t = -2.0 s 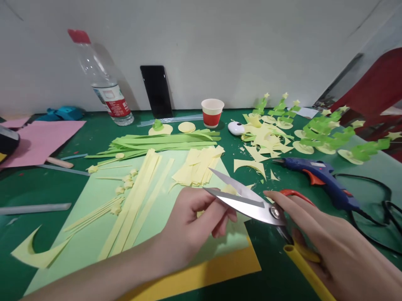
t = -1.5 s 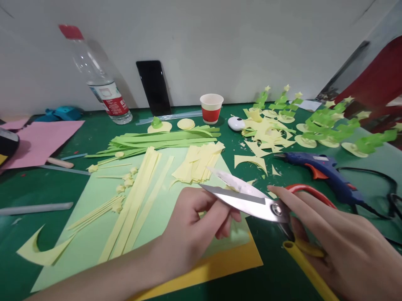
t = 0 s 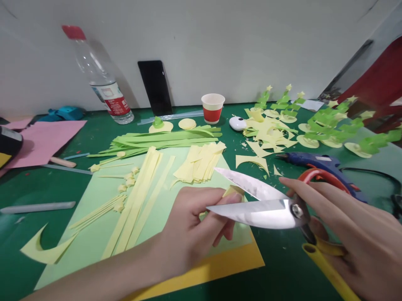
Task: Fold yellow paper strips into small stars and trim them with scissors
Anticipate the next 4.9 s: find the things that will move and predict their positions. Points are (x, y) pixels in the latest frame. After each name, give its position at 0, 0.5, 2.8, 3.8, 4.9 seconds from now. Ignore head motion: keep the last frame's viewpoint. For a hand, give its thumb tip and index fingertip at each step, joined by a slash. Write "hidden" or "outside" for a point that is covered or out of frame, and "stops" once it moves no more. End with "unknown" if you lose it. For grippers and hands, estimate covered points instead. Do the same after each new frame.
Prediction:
scissors with red and yellow handles: (303, 221) (303, 221) hidden (293, 176) (293, 176)
folded yellow paper pentagon: (234, 194) (235, 197) (242, 198) (266, 239) (271, 213)
left hand: (230, 199)/(227, 246) (230, 200)/(228, 256) (243, 198)/(243, 242) (279, 237)/(251, 281) (266, 219)/(283, 226)

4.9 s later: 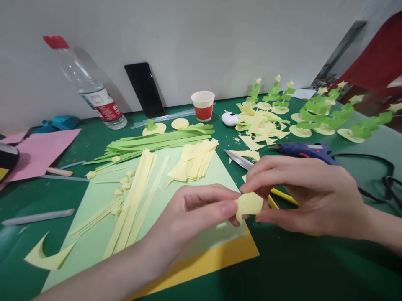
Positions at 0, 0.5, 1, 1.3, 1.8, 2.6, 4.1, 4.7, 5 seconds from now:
folded yellow paper pentagon: (249, 205) (246, 207) (247, 208) (246, 208) (244, 204) (244, 199) (243, 202) (242, 201) (243, 208)
left hand: (245, 211)/(257, 217) (243, 218)/(247, 225) (250, 215)/(246, 225) (250, 216)/(241, 224) (254, 217)/(243, 217) (253, 216)/(248, 203) (238, 199)/(235, 226) (234, 198)/(242, 229) (241, 204)/(240, 240)
right hand: (243, 216)/(239, 201) (245, 213)/(237, 207) (245, 210)/(236, 202) (243, 216)/(233, 202) (245, 206)/(234, 198) (253, 203)/(236, 194) (248, 206)/(235, 206) (247, 204)/(237, 200) (245, 212)/(240, 211)

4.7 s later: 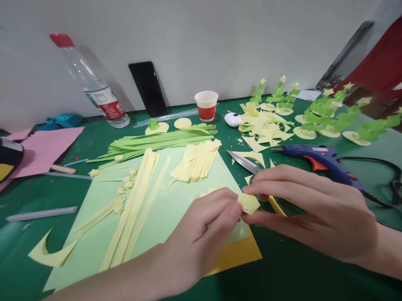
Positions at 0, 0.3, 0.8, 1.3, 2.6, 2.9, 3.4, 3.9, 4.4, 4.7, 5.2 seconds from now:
folded yellow paper pentagon: (248, 203) (249, 211) (249, 215) (253, 216) (249, 207) (253, 214) (247, 214) (247, 235) (252, 247) (254, 249) (252, 218)
left hand: (239, 200)/(248, 232) (247, 207)/(246, 243) (251, 217)/(262, 250) (256, 219)/(254, 231) (256, 214)/(249, 231) (250, 209)/(259, 248) (242, 207)/(241, 242) (236, 218)/(225, 247) (235, 226)/(228, 256) (238, 231)/(232, 263) (263, 240)/(249, 222)
right hand: (255, 207)/(243, 202) (253, 216)/(246, 214) (252, 218)/(243, 215) (251, 219)/(251, 220) (247, 209)/(265, 226) (247, 215)/(253, 218) (261, 211)/(235, 223) (245, 234)/(263, 256) (255, 250)/(269, 269) (258, 252)/(276, 269) (248, 222)/(278, 240)

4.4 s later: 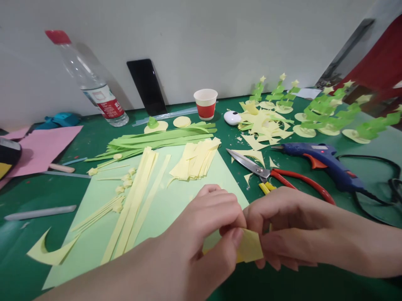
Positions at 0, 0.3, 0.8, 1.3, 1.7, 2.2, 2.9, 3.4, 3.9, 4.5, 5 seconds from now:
folded yellow paper pentagon: (250, 244) (252, 246) (251, 216) (254, 216) (246, 206) (244, 208) (243, 213) (223, 206) (224, 208) hidden hidden
long yellow paper strip: (147, 201) (147, 201) (147, 201) (147, 201) (147, 201) (147, 201) (147, 201) (130, 231) (125, 240) hidden hidden
left hand: (233, 223)/(226, 253) (236, 229)/(230, 260) (262, 237)/(247, 219) (253, 225)/(259, 214) (245, 210)/(249, 203) (246, 204)/(240, 236) (236, 209)/(230, 249) (168, 167)/(171, 156) (165, 163)/(164, 172) (215, 156)/(237, 166) (235, 169)/(256, 181)
right hand: (253, 247)/(267, 266) (257, 249)/(274, 266) (247, 220)/(276, 237) (238, 228)/(281, 239) (236, 201)/(263, 234) (232, 204)/(269, 236) (228, 217)/(251, 236) (231, 204)/(240, 229) (237, 198)/(237, 211) (212, 196)/(234, 214) (236, 183)/(255, 161)

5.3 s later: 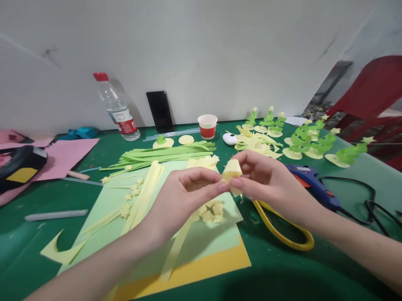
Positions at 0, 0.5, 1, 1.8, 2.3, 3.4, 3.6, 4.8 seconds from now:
long yellow paper strip: (196, 213) (221, 183) (193, 221) (200, 234) (205, 238) (300, 168) (275, 213) (252, 197)
left hand: (229, 183)/(227, 190) (223, 182)/(222, 195) (224, 178)/(217, 200) (215, 192)/(218, 211) (220, 189)/(223, 213) (223, 200)/(233, 207) (224, 183)/(224, 198) (224, 186)/(220, 188)
right hand: (219, 186)/(233, 180) (219, 193)/(235, 210) (226, 189)/(235, 201) (215, 190)/(225, 191) (219, 191)/(221, 189) (286, 109)/(297, 128) (234, 183)/(239, 178) (223, 183)/(231, 191)

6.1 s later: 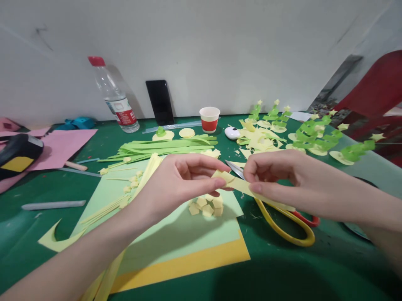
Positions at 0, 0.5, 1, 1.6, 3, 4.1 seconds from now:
long yellow paper strip: (245, 187) (245, 195) (241, 188) (240, 193) (252, 213) (244, 211)
left hand: (230, 183)/(232, 179) (235, 201)/(242, 190) (232, 196)/(237, 187) (230, 190)/(232, 195) (241, 191)/(238, 206) (237, 185)/(228, 216)
right hand: (250, 188)/(262, 200) (235, 188)/(248, 206) (238, 184)/(250, 200) (241, 187)/(251, 205) (228, 194)/(253, 228) (232, 189)/(259, 223)

